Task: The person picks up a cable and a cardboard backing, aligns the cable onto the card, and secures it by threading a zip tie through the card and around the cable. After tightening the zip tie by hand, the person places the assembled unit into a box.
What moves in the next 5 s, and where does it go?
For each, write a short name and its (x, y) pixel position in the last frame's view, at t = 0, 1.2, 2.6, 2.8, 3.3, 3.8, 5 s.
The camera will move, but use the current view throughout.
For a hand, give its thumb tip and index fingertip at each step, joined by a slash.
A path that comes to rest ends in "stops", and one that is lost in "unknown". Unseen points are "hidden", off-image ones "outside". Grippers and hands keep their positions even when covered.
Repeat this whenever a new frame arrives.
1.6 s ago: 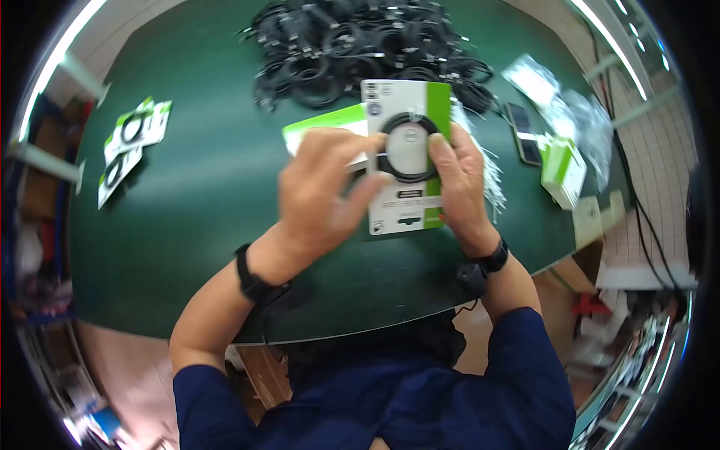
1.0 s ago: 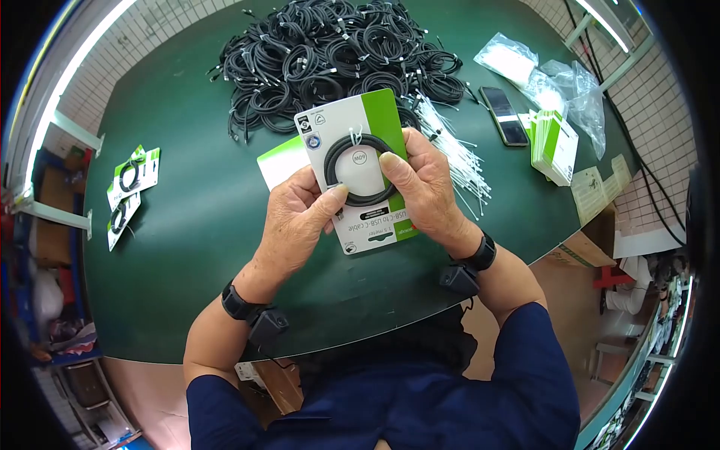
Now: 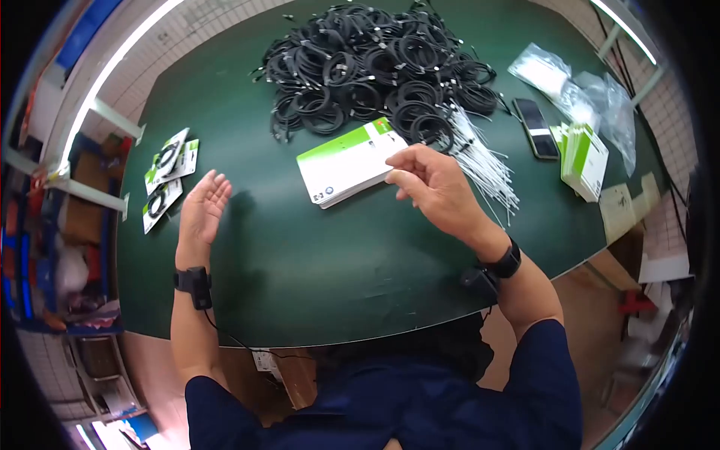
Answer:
coiled black USB cable: (432, 133) (440, 122) (407, 150) (405, 154) (412, 141) (375, 189) (369, 206)
left hand: (202, 173)/(212, 169) (421, 135)/(418, 134) (404, 198)/(403, 177) (396, 192)/(401, 176) (378, 178)/(388, 172) (310, 158)/(355, 151) (372, 205)/(368, 177)
right hand: (394, 171)/(389, 162) (397, 209)/(408, 201) (420, 162)/(413, 155) (425, 152)/(410, 144) (449, 129)/(418, 139) (399, 159)/(383, 200) (377, 204)/(395, 222)

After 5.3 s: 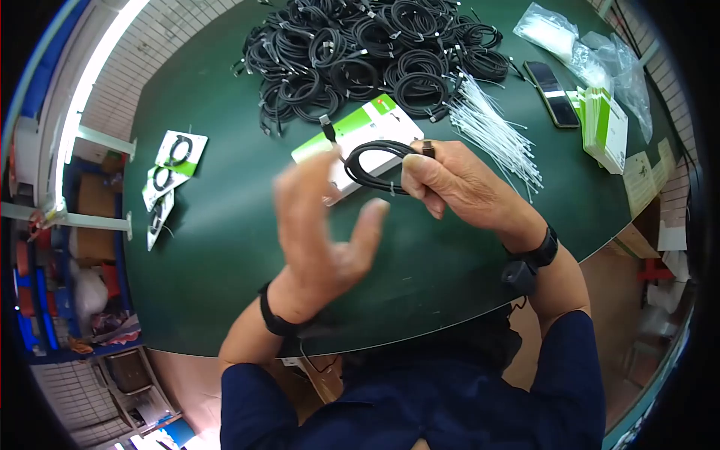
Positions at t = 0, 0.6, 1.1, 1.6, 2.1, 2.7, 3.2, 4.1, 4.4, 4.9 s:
coiled black USB cable: (382, 166) (390, 168) (388, 163) (376, 161) (407, 198) (375, 222) (403, 135) (425, 114) (410, 121) (373, 156)
green-white cardboard backing: (357, 139) (357, 139) (357, 139) (357, 139) (357, 139) (357, 139) (357, 139) (366, 150) (384, 200) (373, 220)
left hand: (377, 198)/(328, 133) (426, 205)/(417, 133) (416, 203)/(420, 191) (400, 207)/(412, 195) (399, 246)/(415, 233) (368, 262)/(382, 255) (353, 180)/(337, 135) (323, 151)/(327, 128) (348, 212)/(355, 199) (367, 236)/(367, 224)
right hand: (405, 157)/(422, 195) (412, 154)/(409, 143) (415, 162)/(406, 131) (410, 180)/(395, 163) (434, 241)/(433, 215) (420, 257)/(413, 234) (426, 179)/(419, 162) (437, 151)/(430, 127) (426, 165)/(420, 142) (389, 188)/(383, 176)

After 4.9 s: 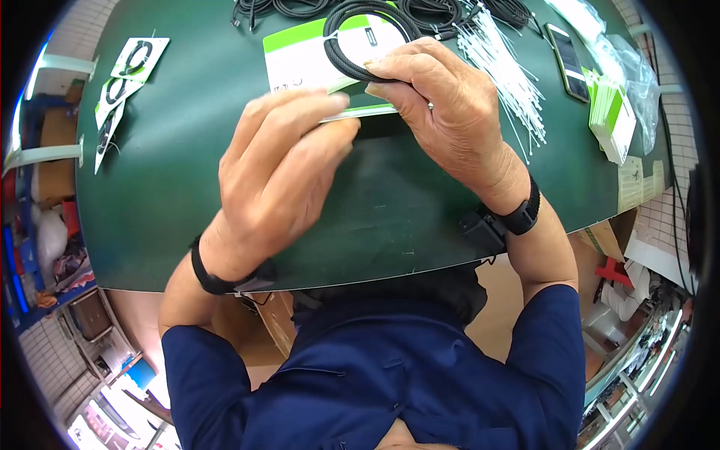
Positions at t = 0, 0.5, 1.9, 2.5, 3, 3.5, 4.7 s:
coiled black USB cable: (370, 40) (333, 95) (357, 76) (358, 80) (341, 65) (347, 72) (441, 207)
green-white cardboard backing: (360, 112) (328, 156) (346, 93) (341, 91) (364, 73) (382, 79) (434, 178)
left hand: (345, 139)/(349, 119) (307, 154)/(338, 148) (348, 73)/(354, 81) (342, 88)/(344, 86) (333, 65)/(325, 58) (342, 70)/(330, 53) (386, 187)/(412, 154)
right hand: (381, 86)/(379, 66) (364, 140)/(346, 127) (378, 131)/(371, 102) (365, 135)/(362, 105) (495, 57)/(507, 53) (514, 67)/(519, 68) (483, 28)/(475, 22)

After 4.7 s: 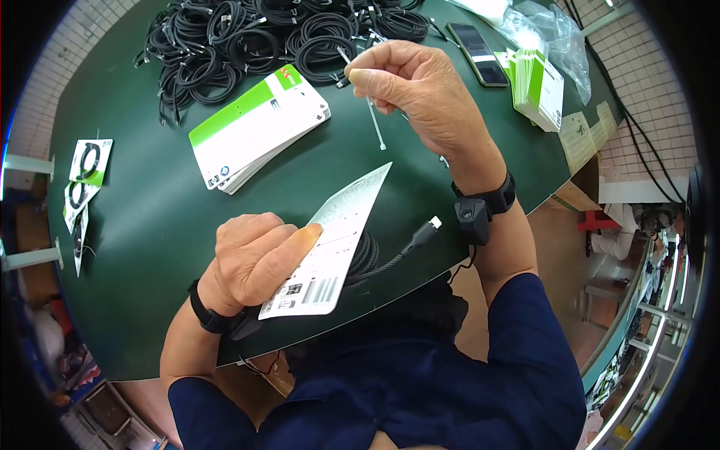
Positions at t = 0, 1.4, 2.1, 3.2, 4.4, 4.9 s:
coiled black USB cable: (358, 256) hidden hidden hidden hidden (269, 141)
green-white cardboard backing: (328, 245) (333, 267) (335, 283) (350, 276) (367, 251) (245, 134)
white zip tie: (368, 101) (321, 135) (323, 201) (351, 188) (375, 169) hidden
left hand: (310, 252)/(316, 223) (309, 266)/(319, 241) (308, 281)/(323, 258) (325, 254)/(315, 253) (334, 239)/(325, 243) (258, 151)/(243, 131)
right hand: (354, 79)/(349, 72) (315, 151)/(310, 145) (307, 226)/(301, 211) (341, 218)/(335, 208) (348, 195)/(353, 187) (368, 84)/(379, 61)

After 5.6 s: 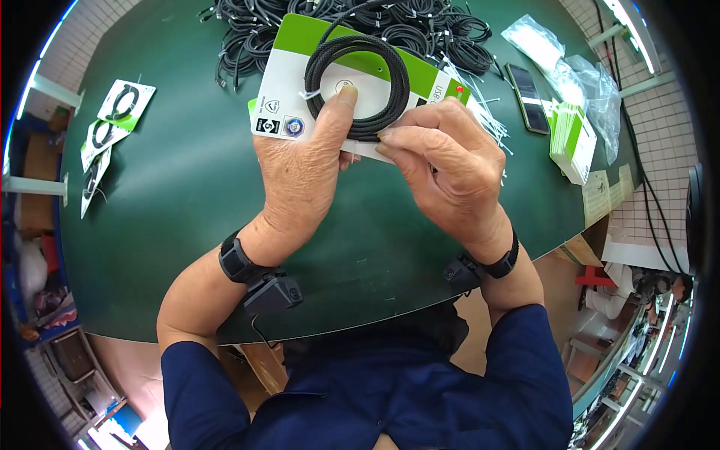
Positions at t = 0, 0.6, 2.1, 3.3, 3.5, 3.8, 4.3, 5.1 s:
coiled black USB cable: (357, 88) (355, 93) (372, 102) (362, 86) (361, 85) (361, 85) (362, 93) (384, 111)
green-white cardboard backing: (360, 92) (358, 93) (365, 98) (363, 85) (361, 84) (361, 84) (363, 91) (376, 98)
white zip tie: hidden hidden (373, 176) (362, 182) (358, 185) (358, 189) (353, 188) (395, 114)
left hand: (352, 89)/(332, 72) (352, 98)/(337, 83) (355, 109)/(346, 87) (346, 97)/(333, 70) (349, 97)/(331, 68) (348, 95)/(331, 67) (347, 99)/(335, 74) (373, 120)/(366, 104)
right hand: (391, 144)/(393, 132) (376, 153)/(370, 143) (380, 157)/(369, 151) (360, 176)/(363, 173) (354, 189)/(359, 185) (351, 197)/(356, 193) (350, 179)/(358, 173) (394, 122)/(391, 110)

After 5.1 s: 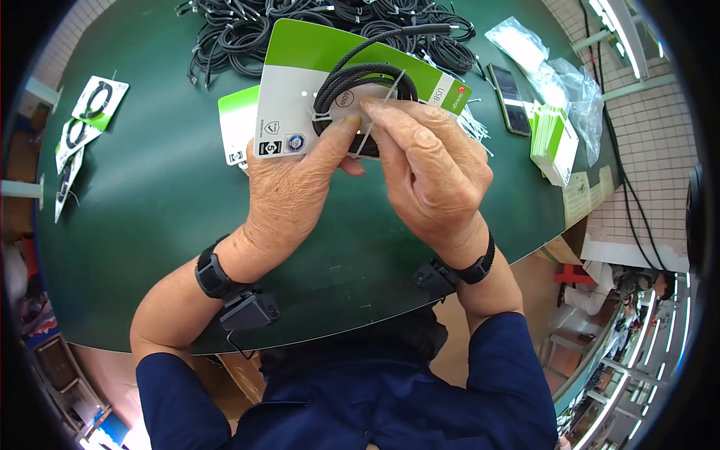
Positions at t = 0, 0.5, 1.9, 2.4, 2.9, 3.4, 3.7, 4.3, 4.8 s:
coiled black USB cable: (366, 109) (365, 100) (370, 107) (367, 111) (360, 101) (409, 127) (409, 174) (409, 131) hidden
green-white cardboard backing: (358, 94) (354, 88) (356, 88) (363, 95) (359, 88) (388, 104) (408, 162) (392, 116) (412, 144)
white zip tie: (378, 112) (365, 140) (363, 161) (358, 161) (357, 142) hidden hidden hidden hidden
left hand: (353, 119)/(346, 101) (352, 115)/(343, 96) (352, 126)/(351, 111) (348, 124)/(350, 111) (347, 124)/(344, 98) (379, 148)/(385, 122) (392, 186)/(396, 173) (430, 180)/(422, 145) (428, 193)/(424, 166)
right hand: (376, 122)/(374, 108) (373, 169)/(359, 155) (373, 144)/(366, 140) (380, 150)/(369, 139) (391, 131)/(390, 119) (363, 52)/(356, 42) (91, 204)/(93, 195) (101, 233)/(109, 223) (175, 194)/(193, 182)

